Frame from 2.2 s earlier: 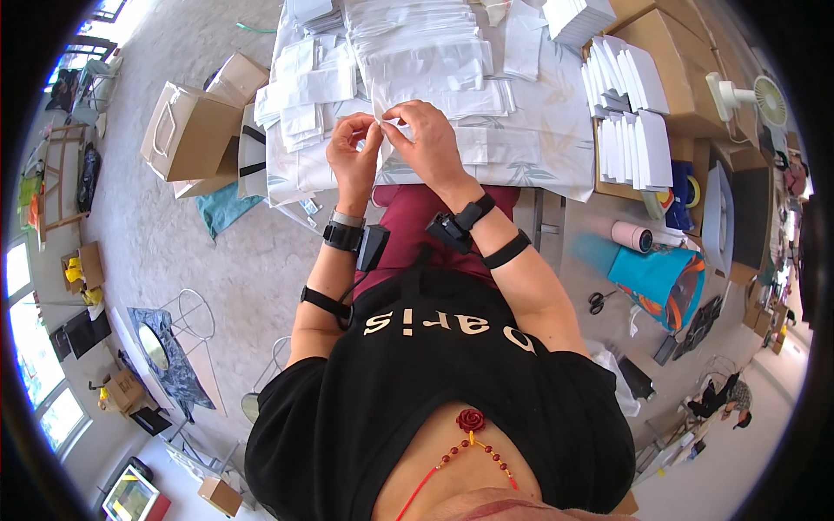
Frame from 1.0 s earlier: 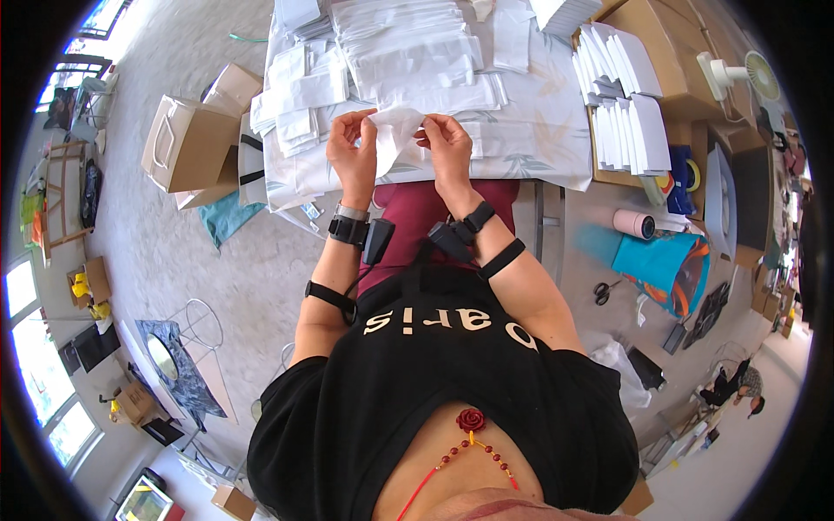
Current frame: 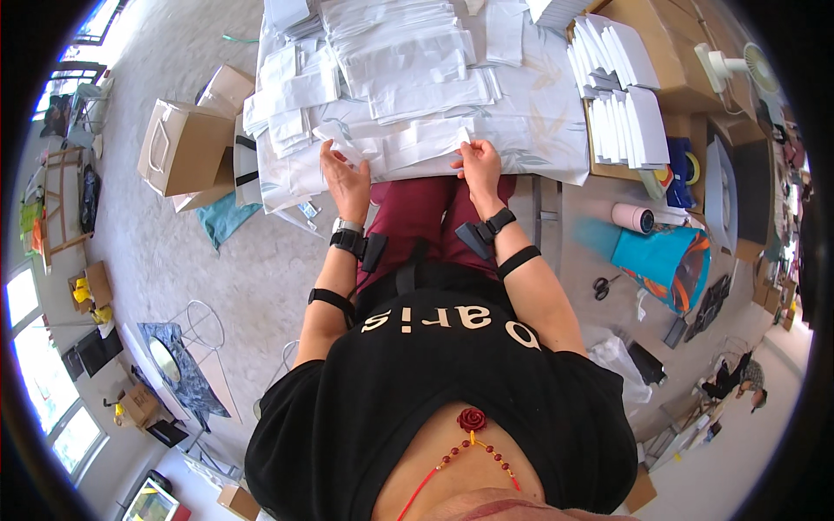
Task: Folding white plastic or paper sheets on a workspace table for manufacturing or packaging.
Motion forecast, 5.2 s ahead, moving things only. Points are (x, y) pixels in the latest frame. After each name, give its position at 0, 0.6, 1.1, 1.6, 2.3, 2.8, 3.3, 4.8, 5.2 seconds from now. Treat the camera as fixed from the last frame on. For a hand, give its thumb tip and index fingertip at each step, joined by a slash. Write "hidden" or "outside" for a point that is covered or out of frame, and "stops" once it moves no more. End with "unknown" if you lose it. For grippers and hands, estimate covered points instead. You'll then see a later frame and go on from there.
white translucent plastic sheet: (395, 143) (415, 135) (418, 132) (408, 131) stops
white translucent plastic sheet: (499, 132) (499, 132) (499, 132) (499, 132) (491, 135) (496, 134) (494, 133) (447, 135) (445, 136)
left hand: (363, 163)/(330, 141) (363, 141)/(338, 127) (364, 143)/(338, 130) (378, 136)/(361, 119) (467, 148)/(468, 125) (470, 147)/(472, 123) (468, 147)/(471, 123) (419, 127)/(415, 128) (417, 130)/(412, 129)
right hand: (461, 142)/(463, 145) (471, 144)/(475, 147) (472, 146)/(476, 149) (485, 147)/(499, 144) (516, 138)/(522, 133) (521, 137)/(525, 135) (521, 131)/(529, 131) (481, 133)/(482, 126) (471, 129)/(469, 120)

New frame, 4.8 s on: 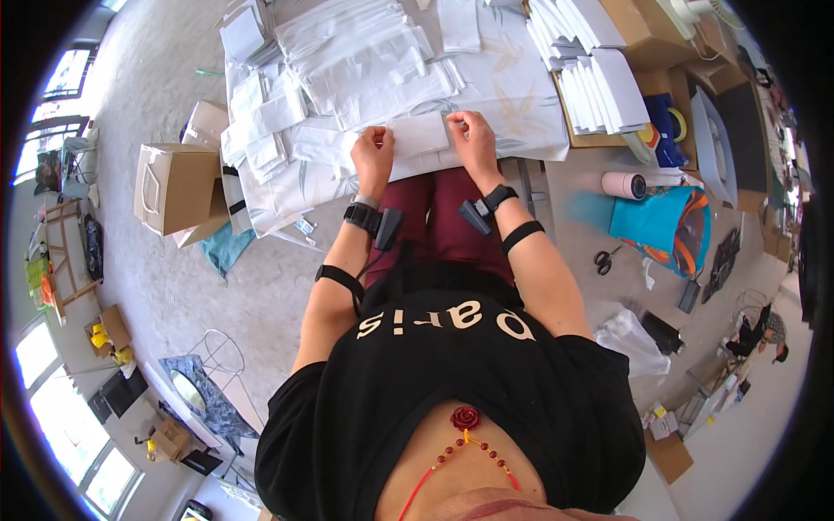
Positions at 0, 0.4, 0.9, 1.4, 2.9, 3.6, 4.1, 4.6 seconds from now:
white translucent plastic sheet: (332, 146) (332, 146) (332, 146) (319, 152) (409, 134) (421, 132) (423, 131) (410, 136)
left hand: (389, 131)/(386, 132) (387, 134)/(383, 134) (357, 140)/(345, 137) (307, 149)/(293, 158) (369, 164)/(362, 149) stops
right hand: (450, 126)/(450, 118) (440, 124)/(437, 114) (442, 139)/(436, 121) (443, 142)/(434, 119) (487, 104)/(487, 102) (499, 122)/(503, 120) (500, 123)/(506, 120) (414, 134)/(410, 123)

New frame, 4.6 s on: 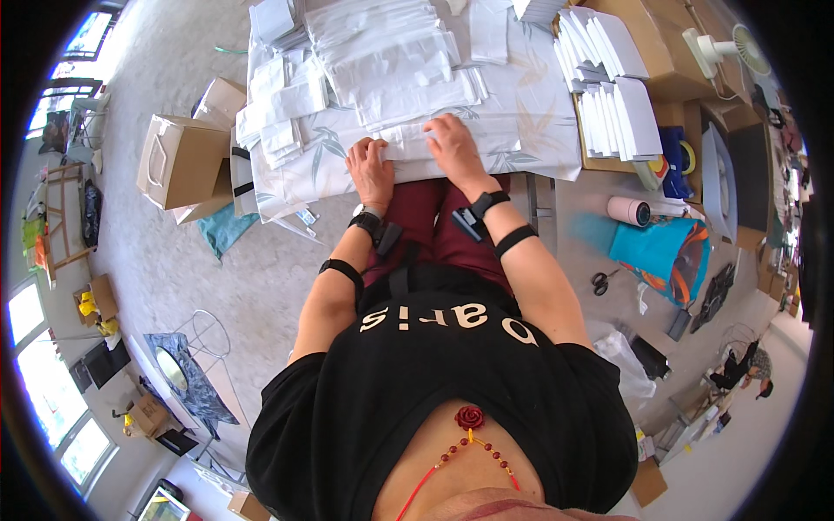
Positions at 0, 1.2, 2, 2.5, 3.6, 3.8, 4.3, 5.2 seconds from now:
white translucent plastic sheet: (437, 139) (453, 134) (452, 134) (449, 132) (452, 136) (482, 135) stops
white translucent plastic sheet: hidden hidden hidden hidden (420, 96) (420, 96) (419, 92) (314, 101)
left hand: (384, 162)/(385, 144) (383, 133)/(383, 134) (414, 123)/(419, 139) (411, 125)/(417, 134) (443, 169)/(428, 129) (442, 170)/(430, 129) (428, 93)/(428, 81) (309, 93)/(301, 98)
right hand: (433, 138)/(431, 126) (410, 157)/(403, 133) (457, 126)/(463, 120) (453, 130)/(464, 117) (460, 145)/(468, 127) (447, 140)/(447, 128) (442, 146)/(442, 137) (442, 146)/(443, 134)

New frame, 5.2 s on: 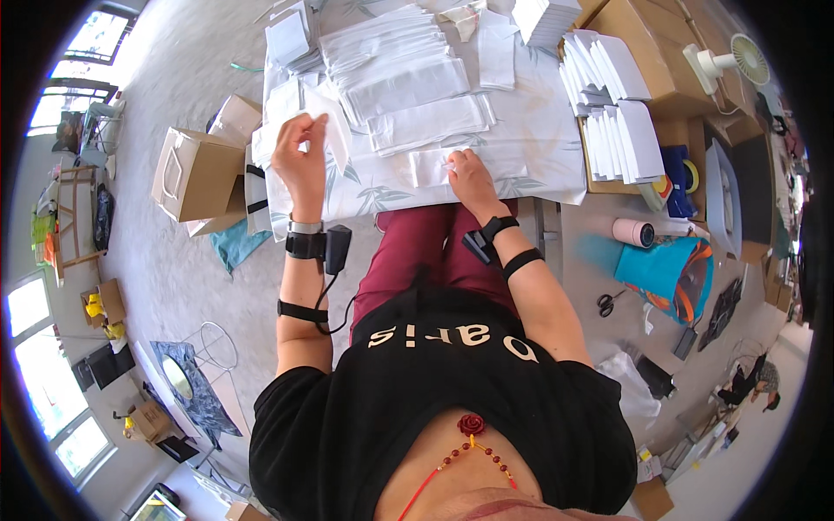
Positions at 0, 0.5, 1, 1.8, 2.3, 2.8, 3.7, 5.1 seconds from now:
white translucent plastic sheet: (328, 128) (378, 171) (392, 165) (405, 168) (387, 171) (384, 174) (396, 173) (407, 170)
left hand: (323, 120)/(315, 124) (411, 162)/(408, 156) (410, 166)/(409, 164) (394, 159)/(393, 158) (324, 170)/(342, 163) (331, 181)/(331, 185) (351, 190)/(341, 188) (368, 193)/(355, 170)
right hand: (451, 171)/(451, 159) (417, 161)/(418, 150) (417, 163)/(420, 158) (428, 163)/(428, 162) (435, 163)/(435, 162) (448, 168)/(452, 167) (463, 171)/(467, 167) (474, 174)/(480, 168)

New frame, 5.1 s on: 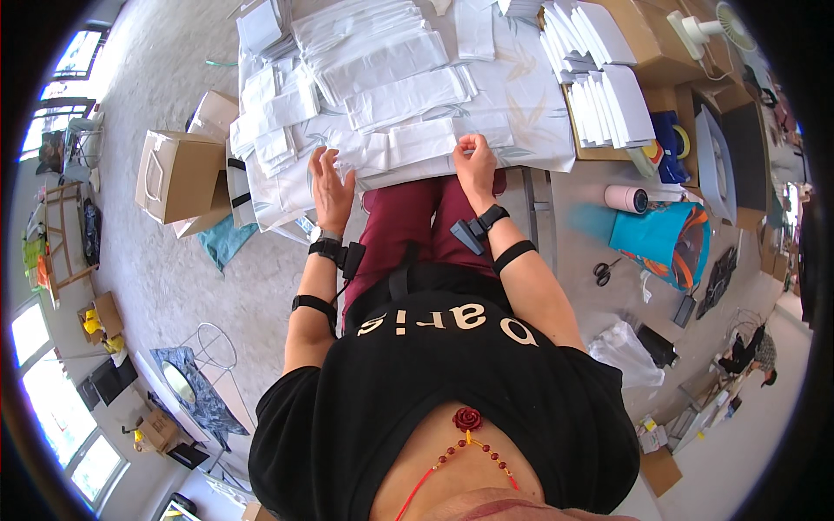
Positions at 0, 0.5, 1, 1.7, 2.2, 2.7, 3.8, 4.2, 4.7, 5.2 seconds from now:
white translucent plastic sheet: (490, 130) (490, 130) (490, 130) (490, 130) (478, 131) (478, 131) (455, 141) (439, 143) (459, 132) (430, 138)
left hand: (351, 173)/(336, 151) (344, 166)/(329, 152) (342, 160)/(329, 148) (418, 145)/(420, 128) (451, 145)/(448, 123) (453, 149)/(449, 122) (446, 146)/(447, 128) (400, 121)/(415, 126) (404, 124)/(411, 134) (387, 134)/(393, 141)
right hand: (459, 146)/(464, 140) (458, 146)/(464, 139) (459, 147)/(464, 141) (496, 132)/(511, 123) (499, 131)/(505, 129) (500, 131)/(513, 128) (434, 129)/(439, 125) (426, 129)/(430, 123) (402, 153)/(411, 142) (445, 138)/(446, 135)

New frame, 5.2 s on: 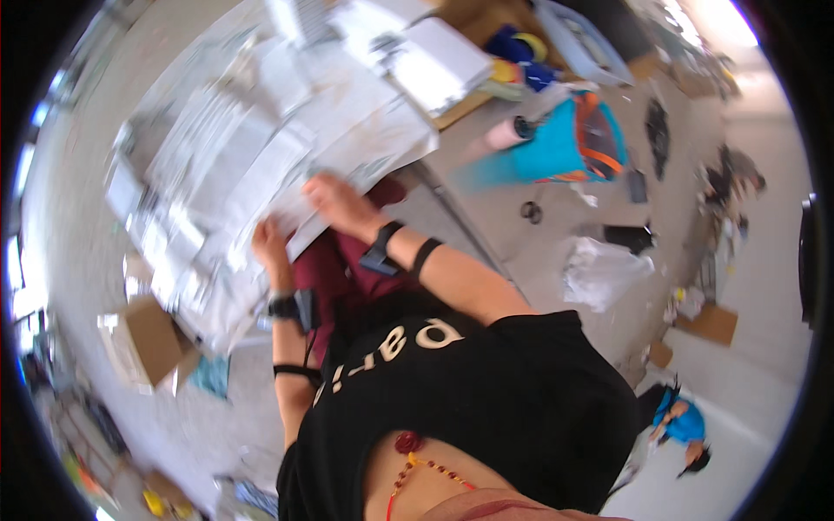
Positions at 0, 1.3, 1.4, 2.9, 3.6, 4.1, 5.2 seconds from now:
white translucent plastic sheet: (245, 247) (245, 247) (245, 247) (231, 269) (216, 264) (262, 221) (289, 210)
left hand: (268, 219)/(277, 221) (282, 211)/(280, 214) (282, 211)/(280, 215) (226, 260)/(226, 264) (279, 242)/(230, 245) (275, 248)/(253, 242) (274, 251)/(262, 241)
right hand: (310, 196)/(310, 193) (316, 184)/(308, 178) (317, 184)/(309, 178) (328, 192)/(312, 172) (255, 193)/(257, 188) (323, 141)/(323, 139) (364, 146)/(367, 141)

